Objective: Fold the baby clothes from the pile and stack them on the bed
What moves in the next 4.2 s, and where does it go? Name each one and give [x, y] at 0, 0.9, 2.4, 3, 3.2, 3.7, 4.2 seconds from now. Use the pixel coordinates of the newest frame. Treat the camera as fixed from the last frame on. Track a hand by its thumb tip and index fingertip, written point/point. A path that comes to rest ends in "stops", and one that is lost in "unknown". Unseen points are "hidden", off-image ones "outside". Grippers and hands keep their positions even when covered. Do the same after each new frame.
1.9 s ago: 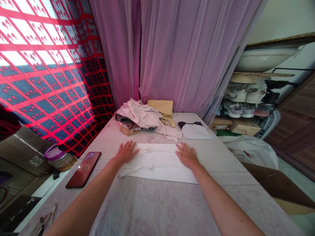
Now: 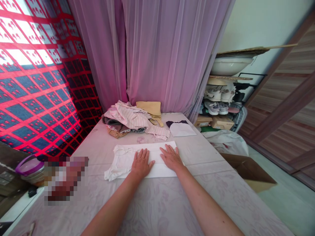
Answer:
white baby shirt: [146, 161] [146, 161] [147, 160] [146, 159] [148, 159] [148, 160] [139, 161]

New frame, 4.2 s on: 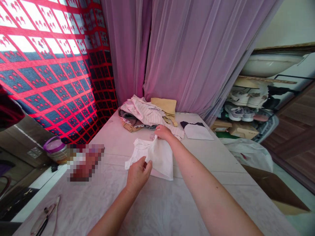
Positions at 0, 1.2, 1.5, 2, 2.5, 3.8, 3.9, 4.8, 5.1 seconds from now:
white baby shirt: [155, 157] [149, 158] [149, 157] [174, 166] [171, 168] [164, 151] stops
left hand: [150, 162]/[147, 168] [131, 156]/[127, 160] [136, 160]/[132, 160] [159, 158]/[157, 156] [155, 162]/[150, 161] [151, 167]/[154, 161] [151, 169]/[154, 160] [176, 177]/[177, 166] [180, 179]/[178, 166]
right hand: [156, 134]/[155, 130] [168, 146]/[168, 147] [160, 153]/[162, 154] [190, 168]/[192, 171] [168, 148]/[167, 145] [181, 169]/[175, 164] [182, 169]/[175, 164] [186, 163]/[180, 159] [186, 160]/[180, 157]

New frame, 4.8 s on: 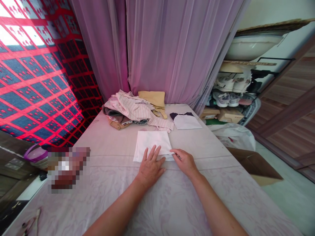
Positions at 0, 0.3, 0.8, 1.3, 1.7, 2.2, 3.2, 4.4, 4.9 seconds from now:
left hand: [165, 170]/[166, 159] [169, 171]/[167, 159] [160, 168]/[158, 165] [166, 159]/[165, 153] [165, 156]/[164, 157] [162, 158]/[165, 159] [139, 151]/[139, 153] [150, 141]/[145, 133] [150, 147]/[148, 140]
right hand: [175, 155]/[169, 152] [174, 153]/[169, 149] [177, 160]/[169, 158] [173, 156]/[169, 156] [173, 158]/[167, 155] [176, 159]/[167, 157] [162, 160]/[160, 151] [154, 141]/[156, 135] [155, 148]/[155, 141]

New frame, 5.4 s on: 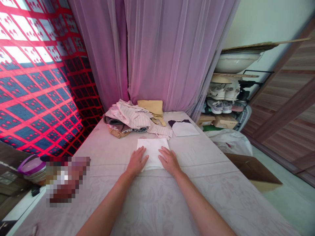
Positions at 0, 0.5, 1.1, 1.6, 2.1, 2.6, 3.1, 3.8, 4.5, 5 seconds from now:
white baby shirt: [153, 153] [153, 153] [153, 153] [153, 153] [155, 154] [165, 154] [166, 155] [160, 150] stops
left hand: [147, 156]/[146, 149] [130, 163]/[132, 164] [139, 168]/[137, 168] [137, 166]/[135, 163] [141, 173]/[141, 161] [163, 173]/[160, 173] [167, 170]/[165, 170] [136, 131]/[134, 131] [138, 139]/[132, 135] [133, 139]/[132, 139]
right hand: [159, 156]/[157, 151] [177, 160]/[174, 160] [171, 163]/[173, 166] [170, 165]/[173, 163] [170, 160]/[171, 157] [184, 149]/[185, 146] [186, 159]/[188, 159] [172, 130]/[172, 128] [170, 173]/[168, 172] [182, 176]/[173, 175]

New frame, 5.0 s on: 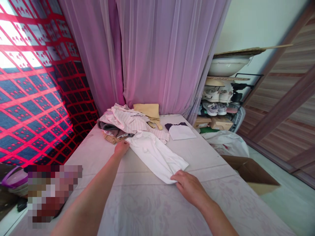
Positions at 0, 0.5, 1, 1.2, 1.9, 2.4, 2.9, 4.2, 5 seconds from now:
white baby shirt: [157, 156] [157, 157] [149, 171] [149, 174] [149, 163] [148, 165] [149, 163] [147, 161] [147, 161]
left hand: [129, 144]/[128, 145] [130, 143]/[128, 142] [108, 169]/[107, 163] [112, 160]/[111, 155] [121, 143]/[119, 141] [116, 160]/[115, 160] [113, 166]/[112, 168] [155, 193]/[154, 172] [154, 192]/[156, 175]
right hand: [180, 183]/[170, 182] [185, 186]/[175, 187] [190, 193]/[181, 193] [185, 177]/[184, 180] [177, 148]/[176, 146] [183, 169]/[183, 172] [183, 168]/[182, 168] [159, 190]/[156, 175] [160, 190]/[159, 173]

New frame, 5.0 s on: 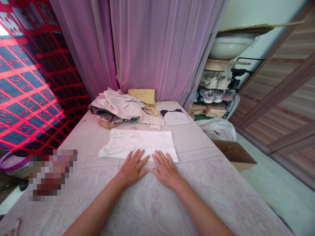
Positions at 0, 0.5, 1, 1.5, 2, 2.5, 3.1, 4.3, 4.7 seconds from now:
left hand: [148, 170]/[150, 156] [150, 169]/[149, 155] [136, 138]/[139, 134] [132, 135]/[133, 136] [135, 134]/[138, 133] [146, 138]/[146, 133] [129, 135]/[127, 131] [123, 146]/[123, 139] [126, 150]/[128, 144]
right hand: [153, 169]/[152, 154] [162, 163]/[162, 152] [175, 140]/[171, 137] [172, 141]/[170, 141] [166, 137]/[165, 136] [160, 138]/[162, 133] [162, 138]/[164, 133] [162, 138]/[164, 133] [159, 142]/[161, 135]

